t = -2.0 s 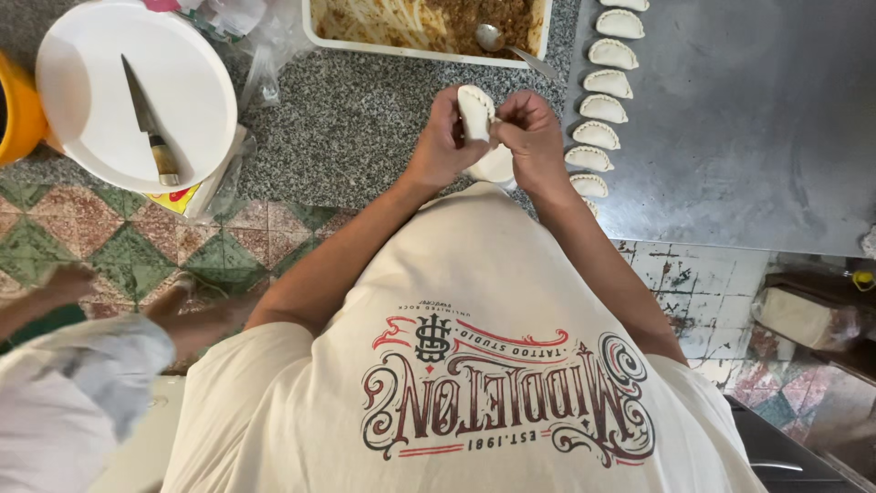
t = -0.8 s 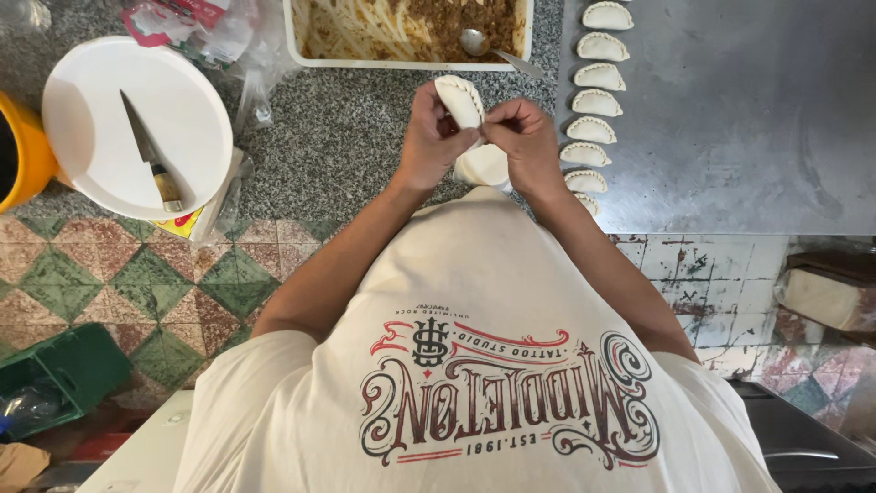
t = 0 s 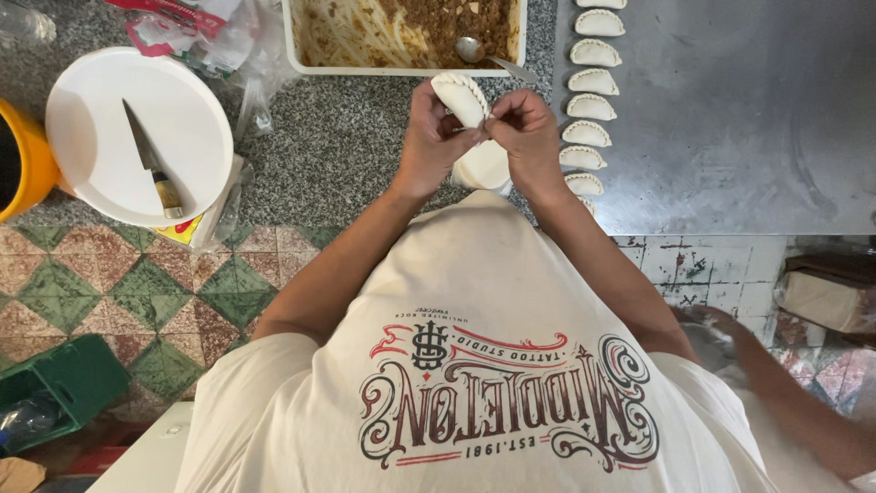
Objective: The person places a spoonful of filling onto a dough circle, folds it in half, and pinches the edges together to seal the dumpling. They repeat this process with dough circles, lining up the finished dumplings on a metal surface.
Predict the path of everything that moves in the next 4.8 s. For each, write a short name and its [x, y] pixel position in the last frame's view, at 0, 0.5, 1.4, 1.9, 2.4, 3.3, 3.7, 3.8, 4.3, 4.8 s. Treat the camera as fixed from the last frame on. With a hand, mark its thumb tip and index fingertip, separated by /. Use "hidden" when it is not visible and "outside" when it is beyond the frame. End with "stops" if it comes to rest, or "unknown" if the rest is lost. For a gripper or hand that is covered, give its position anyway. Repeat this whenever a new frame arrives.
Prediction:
crimped half-moon dumpling: [460, 99] [450, 93] [454, 87] [456, 84] [483, 100] [555, 113] [696, 11] outside outside outside
left hand: [486, 131]/[455, 89] [474, 126]/[442, 82] [478, 119]/[441, 75] [478, 117]/[443, 77] [470, 103]/[467, 83] [522, 124]/[512, 100] [457, 171]/[452, 159] [453, 195]/[450, 181] [459, 246]/[454, 235] [480, 186]/[480, 164]
right hand: [487, 124]/[498, 116] [477, 125]/[488, 120] [483, 116]/[495, 115] [475, 137]/[485, 121] [504, 126]/[521, 121] [554, 131]/[567, 112] [690, 29]/[705, 32] [692, 1]/outside outside [677, 120]/[679, 118]

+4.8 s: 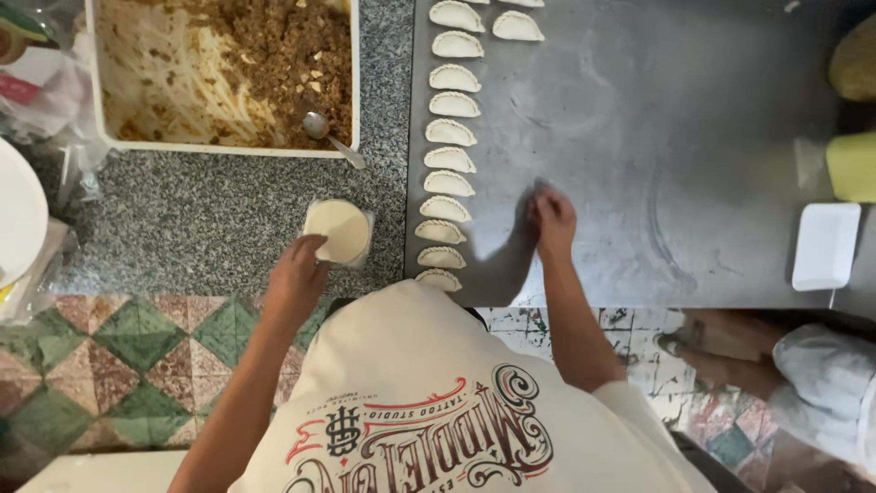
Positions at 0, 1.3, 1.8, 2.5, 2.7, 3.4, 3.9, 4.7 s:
left hand: [325, 261]/[325, 239] [346, 261]/[359, 242] [338, 244]/[339, 234] [324, 234]/[319, 226] [348, 267]/[334, 229] [336, 233]/[332, 219] [341, 245]/[340, 214] [291, 197]/[298, 194]
right hand: [540, 197]/[543, 194] [430, 347]/[438, 331] [450, 366]/[457, 351] [460, 363]/[462, 349] [451, 362]/[456, 353] [419, 365]/[424, 353] [395, 377]/[400, 356] [362, 327]/[372, 305]

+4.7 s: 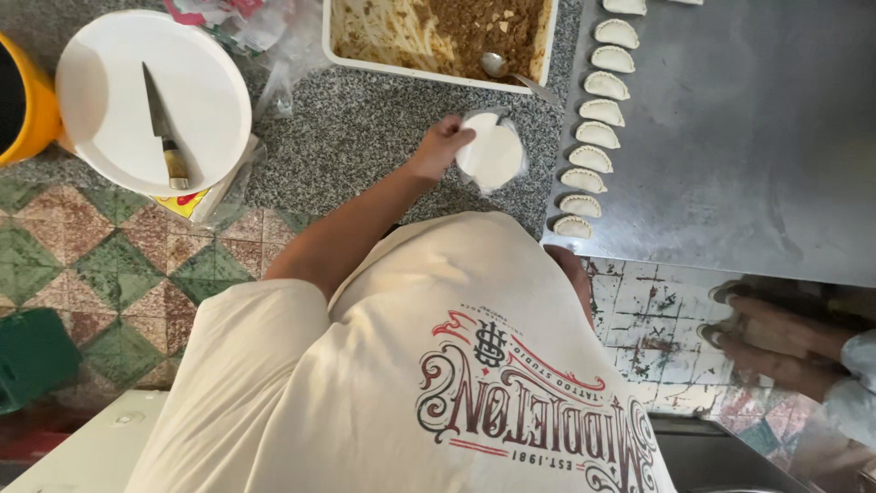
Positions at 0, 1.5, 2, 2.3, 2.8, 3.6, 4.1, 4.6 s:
dough circle wrapper: [490, 152] [499, 157] [588, 186] [587, 200] [478, 163] [363, 74] [423, 103] [438, 96]
metal spoon: [513, 75] [513, 75] [513, 75] [513, 75] [513, 75] [524, 55] [524, 73] [524, 83]
clear plastic separator film: [490, 148] [484, 119] [292, 35] [302, 34] hidden hidden hidden hidden
left hand: [476, 130]/[472, 130] [512, 163]/[503, 159] [269, 29]/[269, 26] [270, 48]/[279, 41] [470, 107]/[515, 132] [303, 76]/[348, 40] [390, 99]/[422, 80] [409, 85]/[433, 75]
right hand: [538, 254]/[541, 237] [519, 152]/[516, 139] [601, 196]/[610, 181] [595, 210]/[604, 194] [504, 167]/[503, 141] [555, 62]/[569, 72] [562, 89]/[546, 77] [555, 93]/[541, 89]

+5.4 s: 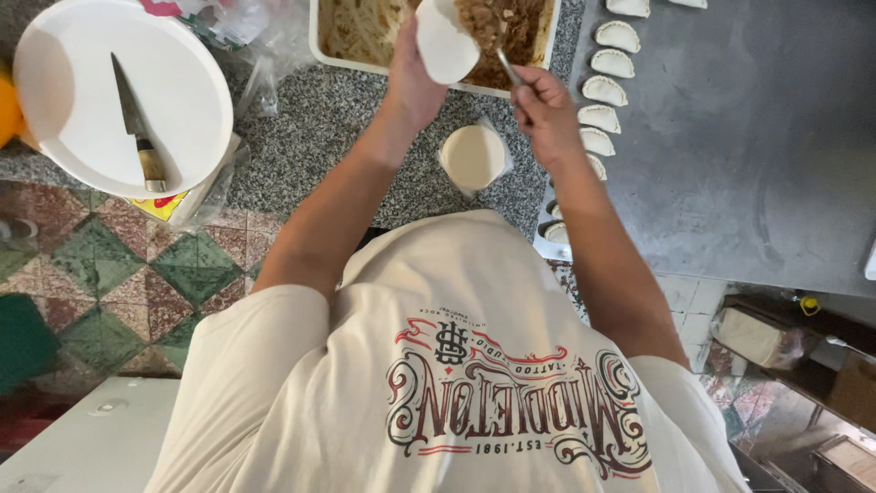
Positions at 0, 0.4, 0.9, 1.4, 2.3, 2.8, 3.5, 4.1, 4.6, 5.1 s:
dough circle wrapper: [446, 38] [468, 31] [465, 29] [457, 31] [446, 39] [442, 33] [422, 40] [393, 107] [470, 135] [505, 155]
metal spoon: [495, 49] [484, 41] [474, 48] [477, 31] [461, 33] [491, 39] [507, 41] [507, 72] stops
left hand: [411, 16]/[445, 6] [431, 8]/outside [426, 4]/outside outside [404, 8]/[451, 1] [400, 8]/outside [375, 14]/[423, 3] [350, 79]/[405, 74] [452, 118]/[464, 114] [493, 137]/[515, 122]
right hand: [519, 87]/[510, 74] [498, 101]/[494, 63] [491, 114]/[486, 66] [495, 73]/[487, 46] [474, 82]/[471, 50] [488, 78]/[491, 42] [505, 94]/[508, 60] [476, 99]/[476, 87] [499, 134]/[494, 143] [497, 152]/[508, 140]

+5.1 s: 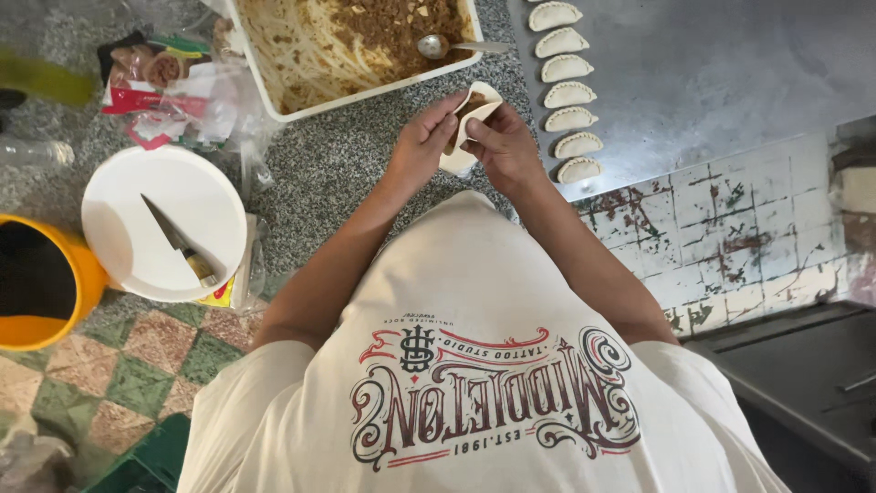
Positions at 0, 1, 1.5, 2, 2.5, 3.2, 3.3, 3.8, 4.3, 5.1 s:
dough circle wrapper: [472, 120] [484, 147] [550, 184] [685, 258] [780, 285] [726, 253] [721, 250] outside outside [863, 201]
left hand: [449, 109]/[465, 86] [463, 133]/[484, 126] [553, 179]/[562, 163] [691, 246]/[696, 243] [805, 282]/[803, 275] [721, 253]/[710, 248] [712, 250]/[704, 245] outside outside [875, 192]/[863, 189]
right hand: [465, 121]/[473, 106] [517, 147]/[517, 142] [580, 185]/[577, 180] [701, 260]/[699, 252] [783, 283]/[780, 266] [731, 249]/[715, 239] [731, 245]/[718, 239] outside outside [844, 190]/[836, 180]

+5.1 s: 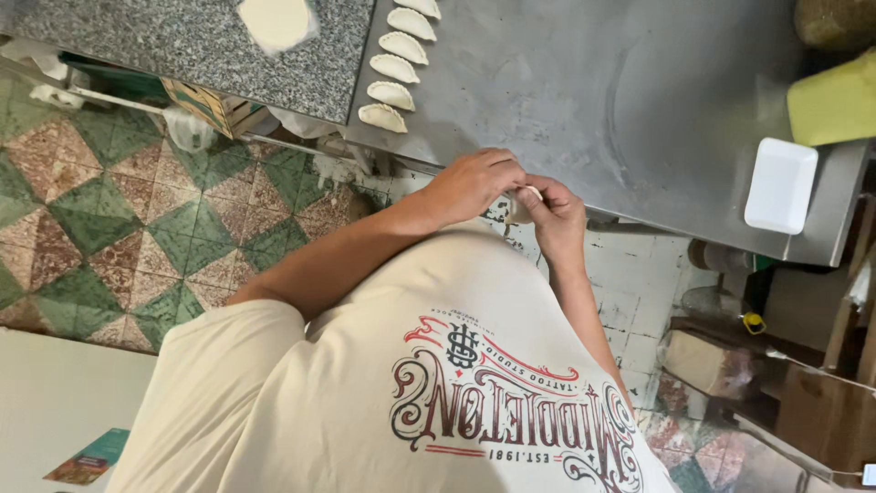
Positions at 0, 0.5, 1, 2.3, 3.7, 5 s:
dough circle wrapper: [524, 201] [453, 126] [398, 62] [422, 58] [427, 38] [434, 28]
left hand: [521, 181]/[520, 182] [452, 99]/[460, 86] [397, 38]/outside [425, 57]/[429, 52] [425, 12]/[426, 19] [447, 56]/[433, 16]
right hand: [520, 190]/[521, 182] [460, 106]/[460, 111] [415, 40]/[417, 40] [446, 38]/[441, 30] [440, 30]/[450, 18] [444, 33]/[460, 18]

